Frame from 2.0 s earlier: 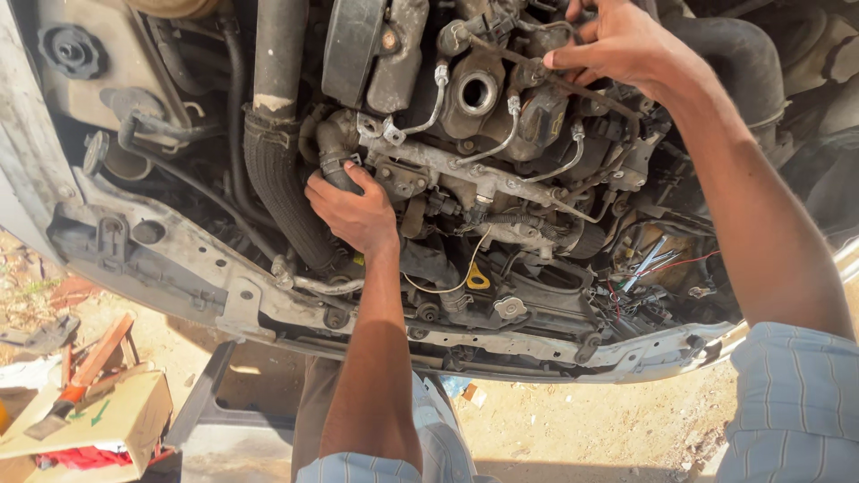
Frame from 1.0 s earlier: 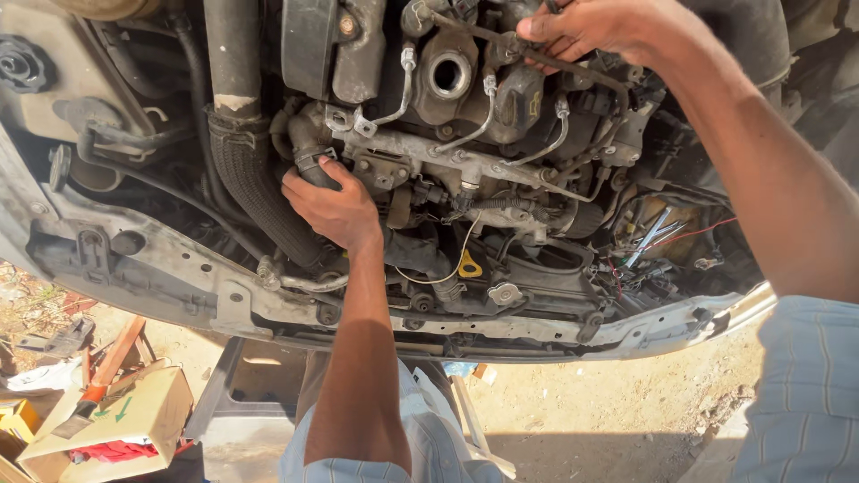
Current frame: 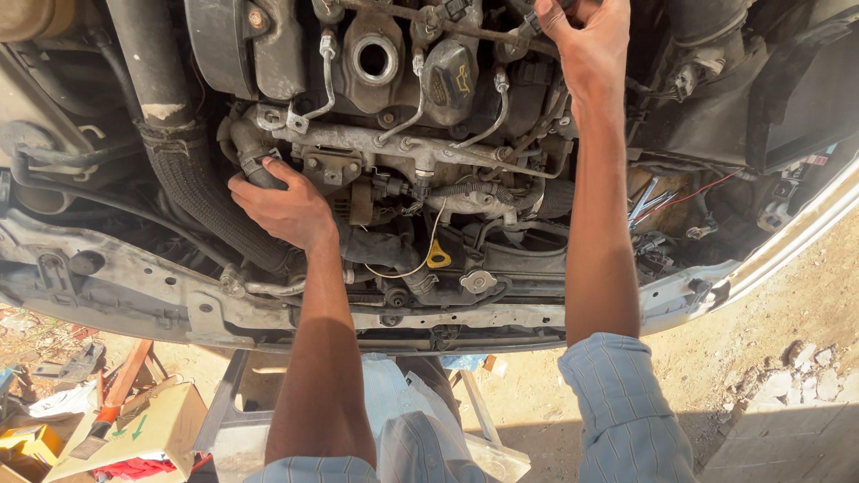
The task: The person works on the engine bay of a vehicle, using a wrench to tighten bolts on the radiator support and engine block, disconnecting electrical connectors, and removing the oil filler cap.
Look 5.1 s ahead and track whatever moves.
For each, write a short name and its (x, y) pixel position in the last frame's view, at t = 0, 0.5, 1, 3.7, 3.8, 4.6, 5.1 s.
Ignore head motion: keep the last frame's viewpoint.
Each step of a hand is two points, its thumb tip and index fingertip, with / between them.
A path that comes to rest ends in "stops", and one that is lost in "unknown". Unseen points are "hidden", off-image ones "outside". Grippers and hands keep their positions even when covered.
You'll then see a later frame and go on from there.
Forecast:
right hand: outside outside (530, 2)/outside (517, 13)/(526, 18) (519, 4)/outside (497, 30)/(529, 10) (506, 17)/(512, 21)

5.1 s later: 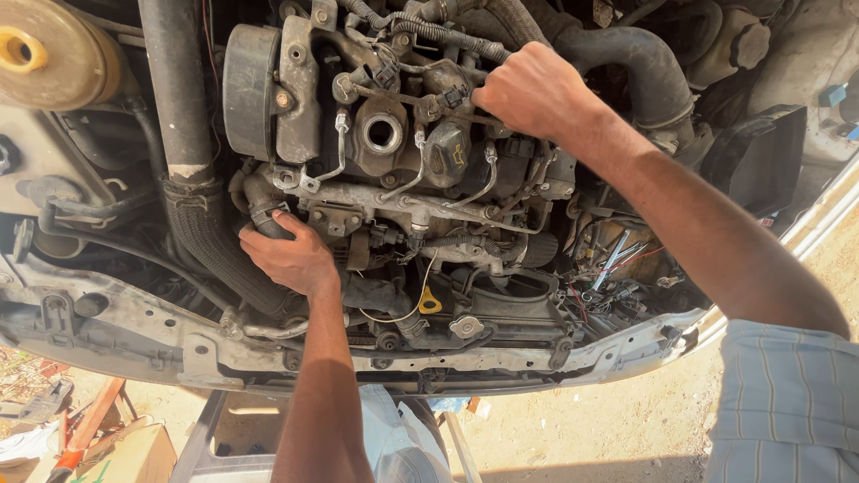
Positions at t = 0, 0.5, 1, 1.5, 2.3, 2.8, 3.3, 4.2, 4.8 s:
black oil filler cap with yellow symbol: (447, 150) (447, 150) (447, 150) (447, 150) (447, 150) (447, 150) (447, 150) (452, 146) (383, 138)
right hand: (496, 96)/(501, 99) (481, 103)/(513, 99) (507, 92)/(528, 105) (486, 150)/(506, 164) (492, 151)/(511, 152) (490, 149)/(513, 145) (507, 153)/(517, 142) (444, 155)/(463, 128) (399, 151)/(387, 132)

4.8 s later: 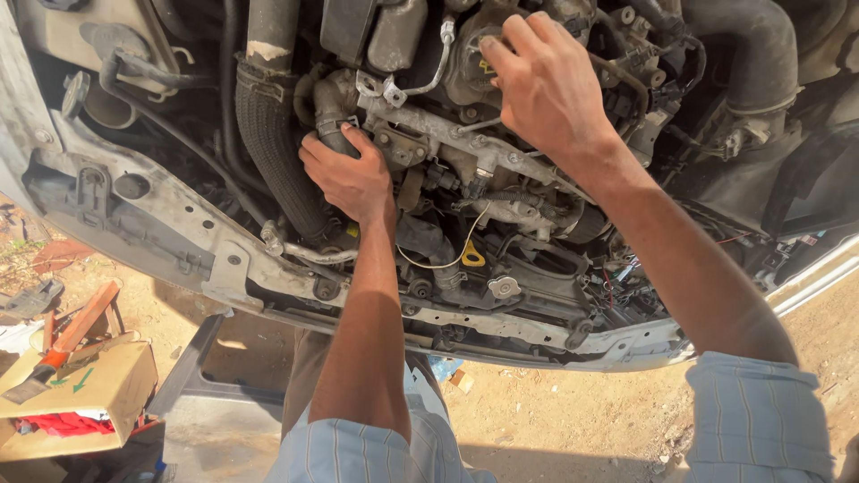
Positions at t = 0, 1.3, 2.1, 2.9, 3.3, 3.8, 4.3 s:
black oil filler cap with yellow symbol: (485, 59) (490, 61) (489, 59) (498, 58) (499, 68) (484, 56) (487, 39)
right hand: (502, 76)/(499, 49) (483, 44)/(493, 96) (480, 103)/(490, 51) (481, 67)/(526, 63) (499, 41)/(490, 100) (466, 91)/(496, 48) (471, 48)/(520, 37)

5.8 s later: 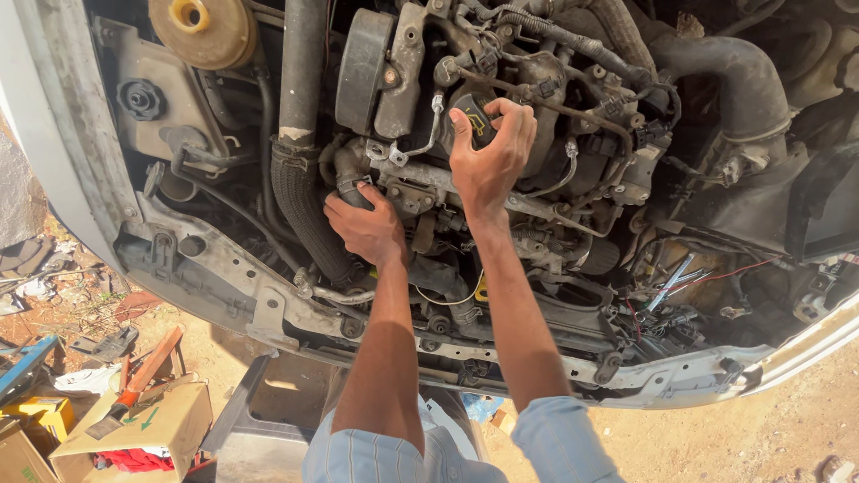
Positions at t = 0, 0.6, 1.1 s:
right hand: (449, 112)/(485, 113) (467, 108)/(494, 137) (509, 186)/(500, 182)

